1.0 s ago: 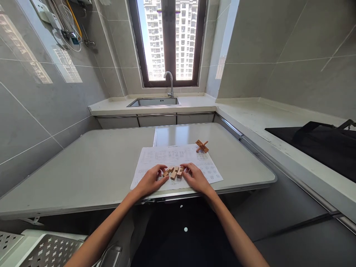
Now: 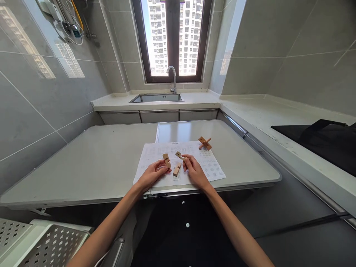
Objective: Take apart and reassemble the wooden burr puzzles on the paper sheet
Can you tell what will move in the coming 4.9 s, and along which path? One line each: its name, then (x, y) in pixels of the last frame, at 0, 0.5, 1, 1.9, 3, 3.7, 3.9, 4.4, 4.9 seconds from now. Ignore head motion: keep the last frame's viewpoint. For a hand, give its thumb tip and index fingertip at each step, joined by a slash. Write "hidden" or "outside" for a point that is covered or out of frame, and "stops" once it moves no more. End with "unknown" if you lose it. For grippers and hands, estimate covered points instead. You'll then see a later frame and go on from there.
light notched wooden burr piece: (167, 160) (171, 163) (173, 165) (174, 171) (171, 168) (172, 168) (172, 168) (166, 164) (167, 164)
light notched wooden burr piece: (180, 156) (174, 166) (170, 165) (171, 169) (169, 166) (170, 167) (170, 167) (165, 162) (166, 163)
left hand: (170, 166)/(171, 161) (173, 172)/(171, 157) (176, 176)/(175, 161) (178, 184)/(176, 165) (175, 176)/(172, 164) (176, 177)/(173, 166) (176, 177)/(173, 166) (171, 169)/(166, 161) (172, 170)/(167, 161)
right hand: (186, 159)/(182, 158) (180, 163)/(176, 162) (179, 164)/(177, 165) (179, 163)/(178, 169) (176, 167)/(175, 163) (176, 167)/(176, 166) (176, 167)/(176, 166) (174, 176)/(178, 162) (174, 173)/(180, 158)

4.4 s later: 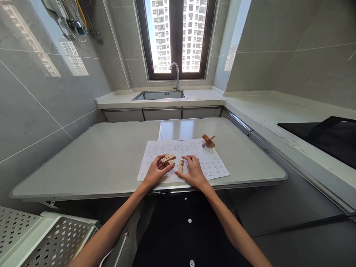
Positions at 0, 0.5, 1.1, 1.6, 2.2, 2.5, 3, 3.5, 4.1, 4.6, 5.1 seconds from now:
light notched wooden burr piece: (169, 160) (170, 160) (170, 161) (171, 161) (172, 161) (171, 161) (172, 162) (172, 164) (201, 151) (210, 149) (210, 149)
light notched wooden burr piece: (167, 159) (169, 159) (169, 159) (170, 160) (170, 159) (169, 160) (170, 163) (170, 164) (201, 151) (210, 150) hidden
light notched wooden burr piece: (181, 166) (183, 162) (185, 160) (181, 160) (178, 163) (175, 163) (175, 160) (173, 163) (201, 151) (210, 150) hidden
left hand: (174, 165)/(169, 157) (175, 167)/(170, 157) (176, 168)/(171, 157) (177, 169)/(172, 157) (177, 170)/(172, 157) (176, 169)/(171, 156) (179, 174)/(174, 158) (177, 173)/(173, 157) (176, 169)/(172, 159) (174, 166)/(174, 165) (147, 166)/(140, 172)
right hand: (176, 172)/(181, 158) (177, 169)/(183, 155) (190, 153)/(182, 160) (187, 157)/(184, 160) (181, 161)/(182, 157) (177, 156)/(178, 157) (171, 164)/(176, 160) (175, 158)/(176, 165) (204, 147)/(206, 152) (217, 150)/(219, 154) (206, 159)/(208, 166)

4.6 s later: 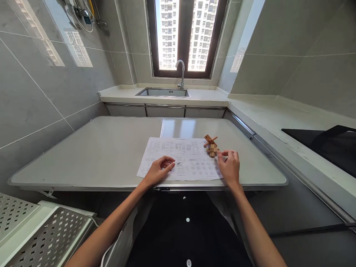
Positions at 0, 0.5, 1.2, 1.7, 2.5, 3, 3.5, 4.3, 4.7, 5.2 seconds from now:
left hand: (175, 164)/(175, 163) (147, 162)/(140, 167) (141, 167)/(132, 169) stops
right hand: (219, 151)/(221, 155) (208, 159)/(209, 166) stops

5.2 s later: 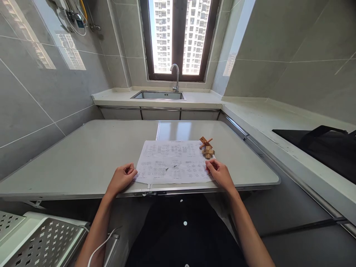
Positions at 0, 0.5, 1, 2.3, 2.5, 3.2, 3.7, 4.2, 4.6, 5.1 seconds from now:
brown wooden slat with side notch: (205, 142) (205, 142) (205, 142) (188, 139) (171, 154) (159, 172) stops
brown notched wooden slat: (207, 142) (207, 142) (207, 142) (191, 139) (173, 153) (162, 171) stops
brown slotted wooden slat: (206, 143) (206, 143) (206, 143) (189, 139) (172, 154) (162, 172) stops
left hand: (135, 172)/(127, 175) (135, 173)/(127, 175) (134, 174)/(126, 176) (135, 173)/(126, 177) (139, 168)/(132, 174) (163, 183)/(161, 159) stops
right hand: (206, 161)/(207, 169) (206, 161)/(207, 169) (204, 151)/(206, 157) (195, 140)/(195, 141) (178, 153)/(177, 155) (169, 171)/(168, 171) (170, 172)/(169, 173) (170, 171)/(170, 172) (168, 172)/(168, 173) (167, 173)/(167, 173)

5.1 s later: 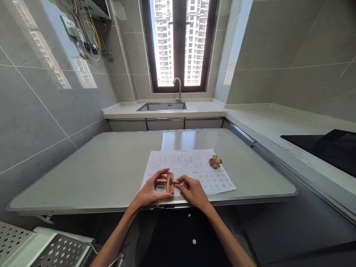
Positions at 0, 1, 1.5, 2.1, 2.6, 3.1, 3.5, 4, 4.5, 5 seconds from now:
brown wooden slat with side notch: (169, 182) (174, 170) (153, 161) stops
brown notched wooden slat: (167, 182) (170, 182) (170, 177) (172, 174) (176, 174) (181, 175) (178, 175) (171, 172) (171, 175) (173, 178)
brown slotted wooden slat: (171, 183) (169, 185) (173, 178) (175, 176) (178, 174) (186, 178) (184, 178) (193, 175) (176, 178) (176, 175)
left hand: (173, 196)/(170, 170) (173, 181)/(172, 155) (158, 166)/(150, 154) (160, 161)/(159, 156) (172, 168)/(172, 177) (176, 169)/(177, 177) (173, 169)/(177, 177) (165, 165)/(167, 173) (171, 168)/(171, 179) (170, 168)/(170, 179)
right hand: (175, 184)/(175, 184) (174, 185)/(174, 186) (177, 181)/(178, 182) (180, 177)/(181, 179) (183, 176)/(182, 172) (186, 178)/(186, 172) (186, 178)/(184, 173) (195, 173)/(191, 171) (176, 176)/(175, 176) (177, 171)/(176, 174)

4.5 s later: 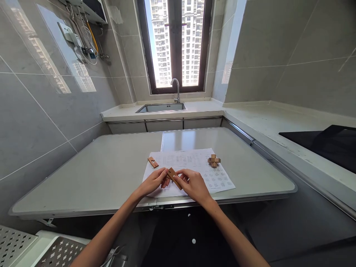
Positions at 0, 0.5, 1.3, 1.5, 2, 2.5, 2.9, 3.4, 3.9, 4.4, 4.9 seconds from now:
brown wooden slat with side notch: (152, 162) (152, 162) (152, 162) (152, 162) (159, 160) (162, 158) (162, 158) (162, 158) (162, 158) (162, 156) (160, 155)
brown notched wooden slat: (170, 176) (172, 178) (148, 167) (149, 167) (154, 163) (150, 164) (147, 164) (153, 161) stops
brown slotted wooden slat: (175, 178) (175, 175) (150, 164) (151, 164) (156, 162) (151, 160) (152, 161) (157, 158) (158, 157) (157, 158) (155, 158)
left hand: (170, 169)/(170, 180) (169, 169)/(169, 180) (147, 160)/(145, 168) (150, 159)/(148, 167) (158, 154)/(155, 162) (153, 157)/(146, 163) (152, 159)/(143, 165) (155, 155)/(150, 162) (159, 158)/(157, 158) (164, 158)/(160, 154) (162, 171)/(155, 174)
right hand: (175, 177)/(174, 177) (176, 172)/(175, 175) (200, 171)/(199, 171) (200, 173)/(199, 173) (199, 176)/(197, 175) (200, 176)/(197, 175) (200, 177)/(197, 176) (200, 177)/(197, 176) (200, 177)/(198, 176) (200, 177)/(198, 177) (206, 172)/(206, 169)

